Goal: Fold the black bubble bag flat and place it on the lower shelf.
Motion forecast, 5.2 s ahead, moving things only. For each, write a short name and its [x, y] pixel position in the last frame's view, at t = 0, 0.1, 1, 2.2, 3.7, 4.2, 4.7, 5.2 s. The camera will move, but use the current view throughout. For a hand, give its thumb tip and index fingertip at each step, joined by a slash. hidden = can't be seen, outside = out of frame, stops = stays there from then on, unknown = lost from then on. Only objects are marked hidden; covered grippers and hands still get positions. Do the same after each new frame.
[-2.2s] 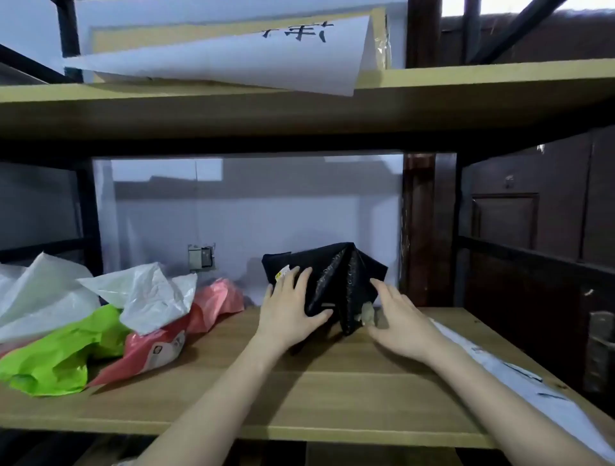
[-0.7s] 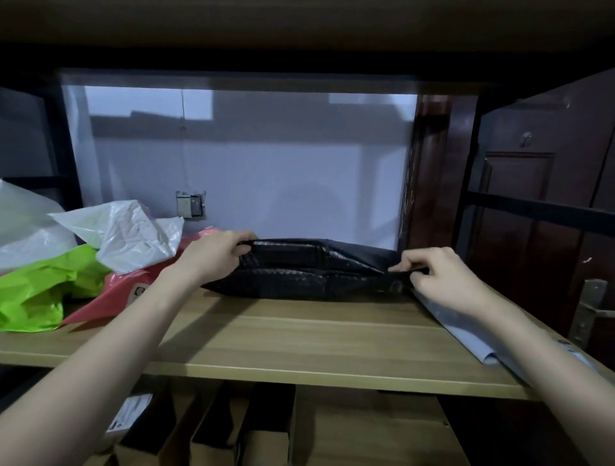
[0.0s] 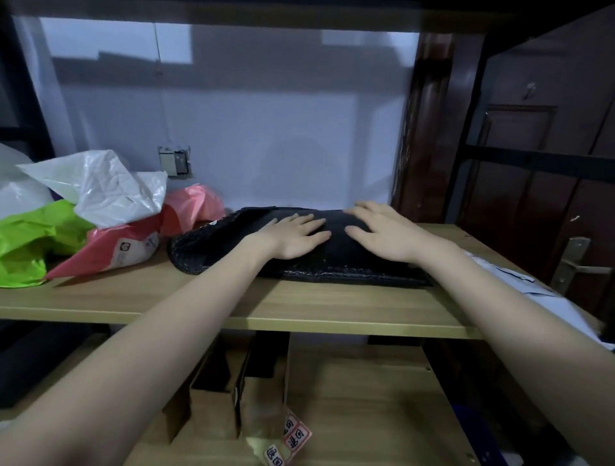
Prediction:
black bubble mailer: [312, 248] [312, 248] [313, 250] [283, 160] [367, 392] outside [389, 465] [373, 425]
left hand: [329, 233]/[324, 220] [324, 242]/[320, 229] [254, 248]/[247, 232] [206, 121]/[218, 120] [286, 392]/[261, 407] outside [339, 454]/[332, 421] [347, 426]/[335, 403]
right hand: [347, 226]/[345, 207] [333, 238]/[332, 219] [331, 248]/[329, 237] [324, 210]/[300, 171] [514, 361]/[497, 344] outside [455, 458]/[465, 402] [393, 464]/[395, 425]

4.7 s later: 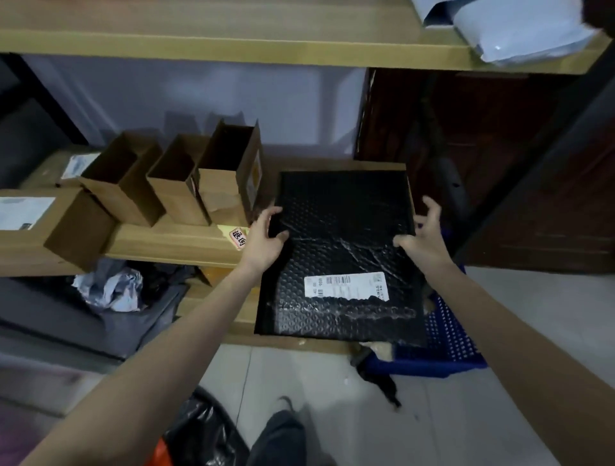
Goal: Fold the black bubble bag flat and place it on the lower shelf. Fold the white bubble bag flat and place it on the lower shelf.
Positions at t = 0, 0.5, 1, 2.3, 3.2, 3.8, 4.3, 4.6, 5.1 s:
black bubble mailer: [341, 250] [339, 225] [341, 215] [340, 205] stops
left hand: [288, 233]/[285, 210] [307, 221]/[299, 204] [334, 231]/[328, 206] [275, 182]/[262, 77] outside outside outside outside outside
right hand: [393, 238]/[420, 197] [342, 247]/[353, 223] [342, 237]/[356, 213] [348, 160]/[345, 60] outside outside outside outside outside

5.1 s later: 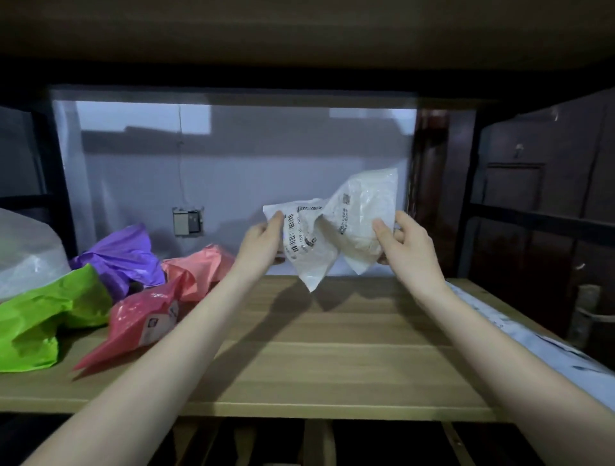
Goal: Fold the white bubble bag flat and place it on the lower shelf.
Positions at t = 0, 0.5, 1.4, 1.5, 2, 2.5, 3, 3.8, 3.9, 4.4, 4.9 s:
white bubble mailer with printed barcodes: [332, 226] [342, 273] [319, 332] [319, 334] [317, 333] [316, 332] [317, 332] [327, 334] [332, 343] outside outside
left hand: [278, 212]/[290, 230] [286, 226]/[270, 237] [310, 318]/[314, 294] [310, 319]/[313, 296] [311, 323]/[313, 301] [312, 327]/[314, 305] [308, 322]/[310, 302] [278, 301]/[260, 286] [282, 310]/[266, 293] [351, 401]/[329, 330] outside
right hand: [374, 219]/[374, 235] [390, 247]/[400, 261] [312, 325]/[312, 295] [312, 326]/[312, 296] [312, 330]/[310, 303] [310, 333]/[309, 306] [312, 328]/[311, 307] [327, 324]/[325, 303] [338, 327]/[333, 305] [427, 378]/[416, 322] outside

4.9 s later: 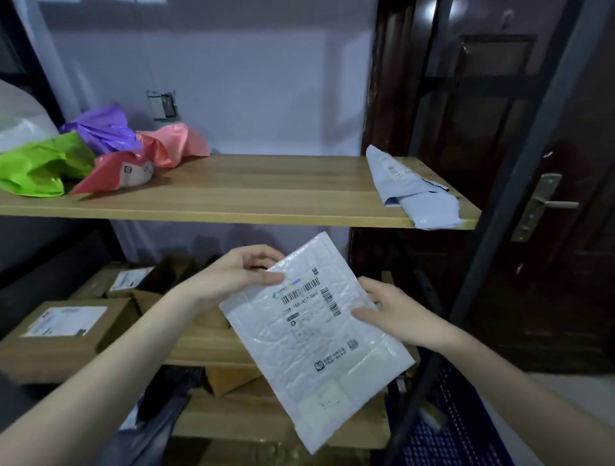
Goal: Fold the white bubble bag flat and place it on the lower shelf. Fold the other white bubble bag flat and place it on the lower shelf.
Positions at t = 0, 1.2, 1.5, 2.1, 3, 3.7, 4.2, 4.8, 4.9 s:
white bubble mailer with printed barcodes: [315, 336] [334, 276] [332, 281] [297, 225] stops
plain white bubble mailer: [19, 117] [19, 117] [19, 117] [19, 117] [19, 117] [19, 117] [33, 122] [191, 106] [224, 106]
left hand: [287, 279]/[289, 268] [332, 322]/[321, 295] [336, 320]/[332, 301] [322, 311]/[322, 275] [188, 184]/[181, 129] [21, 99]/outside outside [128, 37]/[111, 13] [150, 22]/outside
right hand: [351, 307]/[340, 298] [360, 320]/[361, 296] [339, 318]/[342, 299] [340, 308]/[340, 275] [230, 175]/[220, 128] [61, 105]/[42, 66] [28, 106]/[8, 57] [142, 53]/[153, 33] [185, 52]/[199, 46]

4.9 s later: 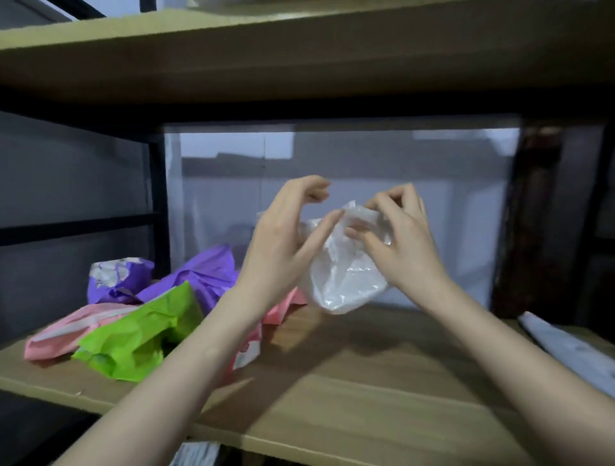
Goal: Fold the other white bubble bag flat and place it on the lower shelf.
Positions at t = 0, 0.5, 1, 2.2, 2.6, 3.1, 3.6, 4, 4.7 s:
plain white bubble mailer: [341, 258] [499, 300] [487, 326] [441, 398] [440, 398] [442, 399] [443, 401] [444, 402] [447, 405]
left hand: [333, 209]/[324, 186] [450, 265]/[439, 284] [398, 257]/[389, 282] [435, 374]/[431, 347] [434, 379]/[431, 353] [446, 393]/[432, 358] [448, 394]/[420, 348] [446, 391]/[422, 355] [404, 345]/[384, 335]
right hand: [348, 228]/[365, 222] [545, 258]/[570, 254] [592, 270]/[608, 294] [455, 386]/[432, 351] [453, 394]/[430, 359] [451, 400]/[429, 363] [450, 400]/[434, 361] [452, 398]/[435, 360] [462, 384]/[440, 359]

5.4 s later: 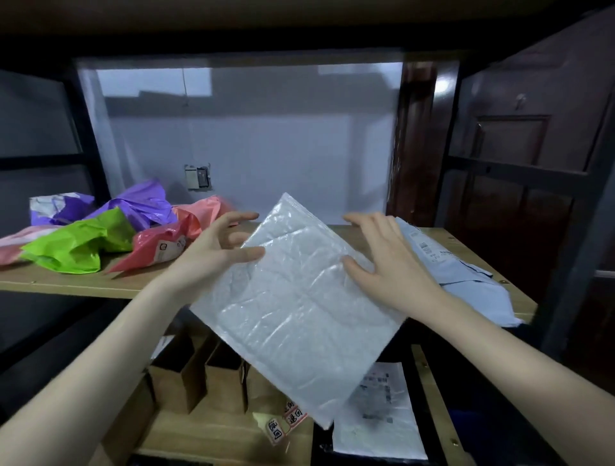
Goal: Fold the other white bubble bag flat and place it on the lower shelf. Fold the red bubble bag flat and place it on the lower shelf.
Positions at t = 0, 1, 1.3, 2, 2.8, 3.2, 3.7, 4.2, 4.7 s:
plain white bubble mailer: [300, 303] [375, 465] [382, 414] [371, 407] [374, 407] [374, 407] [374, 407] hidden hidden
red bubble mailer with white label: [156, 247] [156, 247] [156, 247] [156, 247] [156, 247] [156, 247] [156, 247] [156, 247] [186, 204]
left hand: [267, 253]/[263, 216] [321, 382]/[306, 371] [342, 424]/[348, 390] [366, 400]/[358, 374] [367, 394]/[361, 355] [346, 390]/[347, 341] [241, 305]/[244, 267] [180, 231]/[176, 194] [159, 176]/[160, 164]
right hand: [341, 252]/[339, 217] [419, 462]/[412, 411] [426, 419]/[411, 402] [375, 399]/[378, 375] [376, 387]/[376, 354] [365, 385]/[354, 339] [289, 292]/[277, 267] [222, 219]/[215, 204] [211, 182]/[230, 155]

